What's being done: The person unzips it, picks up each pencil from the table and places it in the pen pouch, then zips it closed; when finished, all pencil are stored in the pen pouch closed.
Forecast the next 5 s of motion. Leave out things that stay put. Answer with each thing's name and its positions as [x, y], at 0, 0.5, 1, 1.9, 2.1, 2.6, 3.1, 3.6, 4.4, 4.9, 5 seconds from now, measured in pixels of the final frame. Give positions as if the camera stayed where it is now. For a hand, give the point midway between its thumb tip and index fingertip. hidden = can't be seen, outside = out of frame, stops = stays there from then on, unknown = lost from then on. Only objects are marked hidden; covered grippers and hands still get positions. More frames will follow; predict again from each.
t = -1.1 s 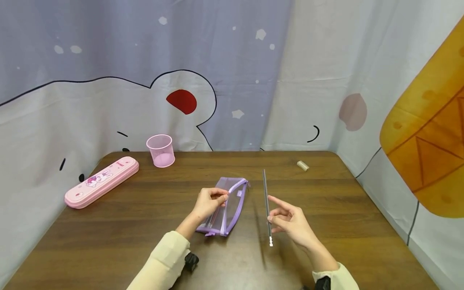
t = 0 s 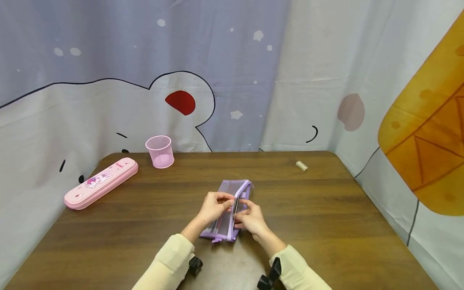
purple mesh zipper pen pouch: [228, 211] [227, 211] [233, 221] [230, 225] [230, 223] [240, 206] [239, 204] [242, 206] [231, 211] stops
left hand: [232, 199] [230, 198] [233, 209] [203, 242] [209, 240] [207, 201] [205, 192] [228, 189] [271, 202] [263, 199] [262, 198]
right hand: [234, 207] [249, 209] [261, 202] [258, 211] [260, 209] [267, 197] [267, 197] [267, 199] [260, 207] stops

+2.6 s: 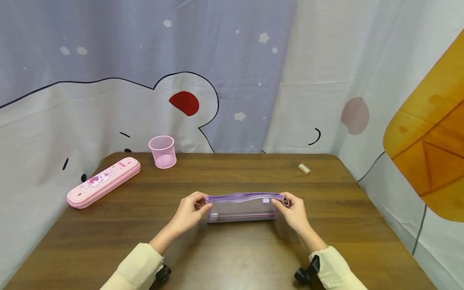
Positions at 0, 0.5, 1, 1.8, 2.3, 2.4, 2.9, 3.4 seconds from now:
purple mesh zipper pen pouch: [242, 208] [242, 206] [244, 207] [233, 212] [230, 212] [230, 211] [234, 210] [239, 203]
left hand: [210, 202] [208, 193] [231, 191] [274, 205] [266, 201] [265, 200] [248, 195] [209, 189]
right hand: [270, 199] [270, 199] [269, 202] [263, 209] [261, 208] [261, 207] [266, 203] [269, 196]

